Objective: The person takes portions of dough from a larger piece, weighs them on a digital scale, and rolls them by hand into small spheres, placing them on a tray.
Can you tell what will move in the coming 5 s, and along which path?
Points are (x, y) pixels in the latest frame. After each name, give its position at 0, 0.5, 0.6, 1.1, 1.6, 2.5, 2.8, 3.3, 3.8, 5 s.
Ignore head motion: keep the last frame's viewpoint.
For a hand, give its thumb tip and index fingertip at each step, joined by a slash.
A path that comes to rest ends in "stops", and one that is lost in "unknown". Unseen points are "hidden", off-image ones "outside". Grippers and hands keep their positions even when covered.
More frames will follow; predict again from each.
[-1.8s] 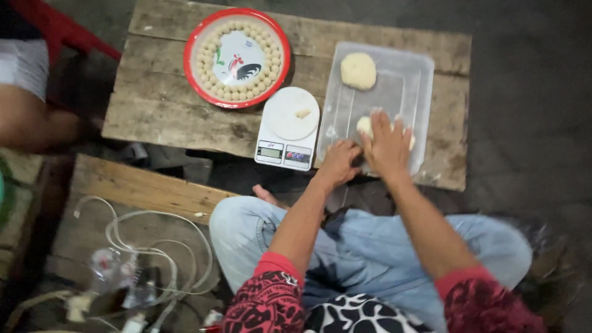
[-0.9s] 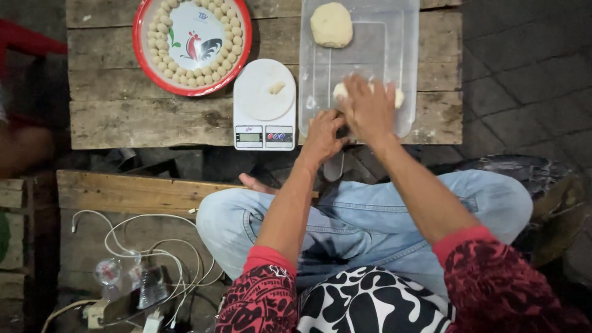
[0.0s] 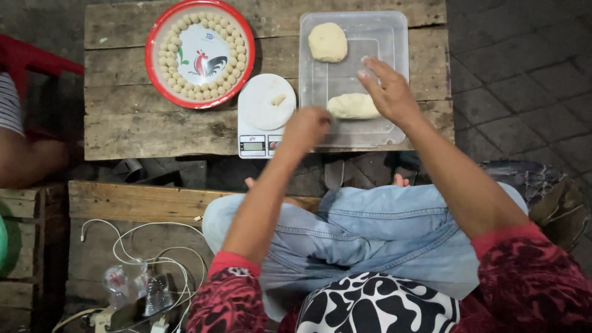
small dough piece: (278, 99) (279, 94) (280, 92) (330, 87) (333, 87) (331, 84) (334, 89) (338, 77) (340, 80) (335, 79)
left hand: (325, 127)/(327, 122) (274, 100)/(271, 98) (277, 98)/(274, 97) (331, 93)/(329, 88) (327, 87)/(328, 88) (329, 92)/(323, 85) (326, 94)/(327, 94) (336, 80)/(334, 76) (335, 80)/(339, 81) (334, 84)/(329, 76)
right hand: (362, 78)/(362, 66) (344, 98)/(344, 87) (339, 97)/(339, 85) (336, 91)/(336, 84) (336, 94)/(340, 83) (336, 91)/(340, 79) (337, 93)/(340, 87) (338, 86)/(340, 74) stops

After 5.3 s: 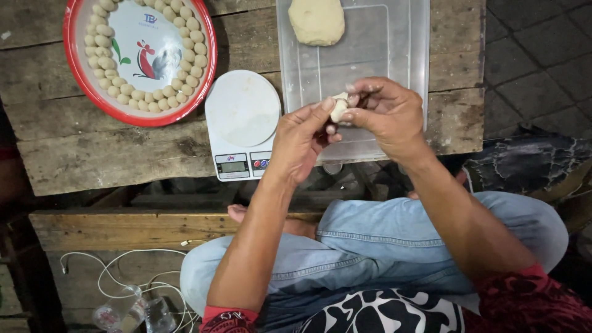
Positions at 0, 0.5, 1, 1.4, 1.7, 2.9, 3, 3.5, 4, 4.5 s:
left hand: (332, 101)/(338, 103) (334, 104)/(328, 91) (329, 104)/(331, 102) (335, 101)/(333, 91) (331, 101)/(332, 103) (353, 120)/(355, 100) (357, 127)/(368, 115) (343, 174)/(343, 101) (368, 165)/(366, 146) (353, 146)/(369, 140)
right hand: (341, 114)/(348, 97) (335, 114)/(341, 99) (341, 112)/(345, 99) (335, 114)/(338, 102) (339, 116)/(344, 103) (346, 119)/(340, 87) (363, 126)/(350, 74) (353, 162)/(355, 86) (344, 174)/(339, 106) (347, 167)/(347, 101)

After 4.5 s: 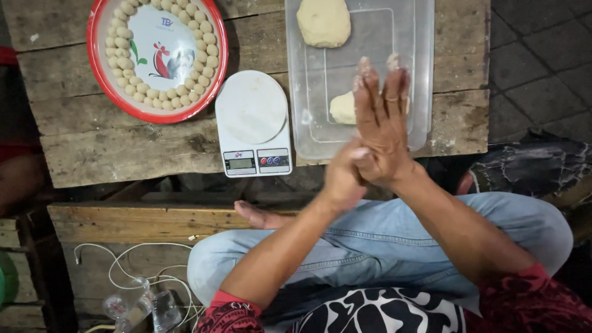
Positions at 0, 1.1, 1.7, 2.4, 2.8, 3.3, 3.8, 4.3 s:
left hand: (356, 144)/(372, 139) (294, 152)/(310, 113) (371, 136)/(371, 128) (126, 30)/(123, 23) (125, 35)/(117, 10) (135, 33)/(106, 1) (332, 124)/(329, 96) (336, 117)/(336, 103)
right hand: (348, 163)/(349, 99) (317, 205)/(304, 142) (365, 140)/(378, 74) (374, 89)/(391, 45) (369, 86)/(375, 51) (361, 91)/(361, 73) (351, 137)/(348, 96) (346, 125)/(343, 101)

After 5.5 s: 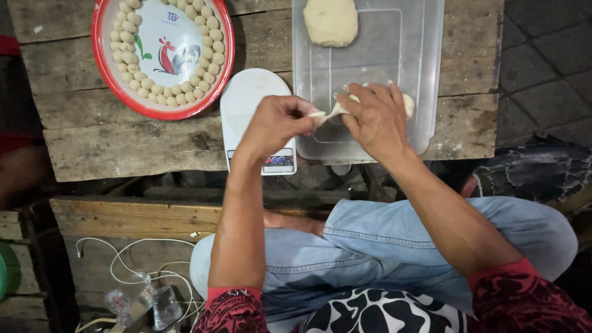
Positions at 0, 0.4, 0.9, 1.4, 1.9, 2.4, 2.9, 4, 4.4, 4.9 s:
small dough piece: (317, 117) (249, 106) (258, 104) (261, 103) (314, 103) (335, 102) (347, 96) stops
left hand: (319, 123)/(318, 112) (253, 108)/(257, 101) (260, 106)/(259, 103) (266, 117)/(255, 103) (310, 104)/(313, 97) (331, 98)/(326, 89) (342, 95)/(344, 94) (346, 93)/(346, 89) (341, 93)/(336, 84) (350, 96)/(348, 94)
right hand: (345, 116)/(339, 101) (340, 120)/(339, 98) (336, 125)/(354, 65) (353, 102)/(356, 71) (329, 117)/(332, 95) (344, 105)/(346, 95) (346, 101)/(352, 89) (350, 98)/(357, 87) (355, 99)/(361, 88) (348, 103)/(353, 90)

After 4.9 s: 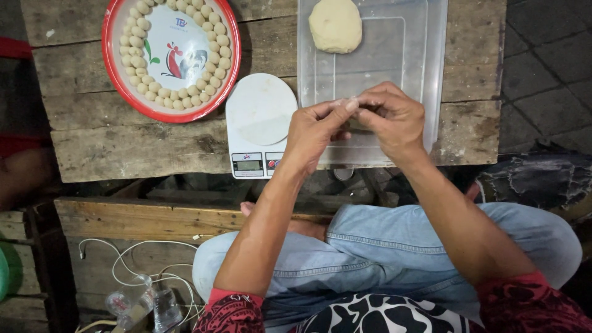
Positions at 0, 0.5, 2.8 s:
left hand: (354, 103)/(351, 100) (344, 101)/(347, 101) outside
right hand: (352, 110)/(357, 97) (354, 110)/(359, 100) outside

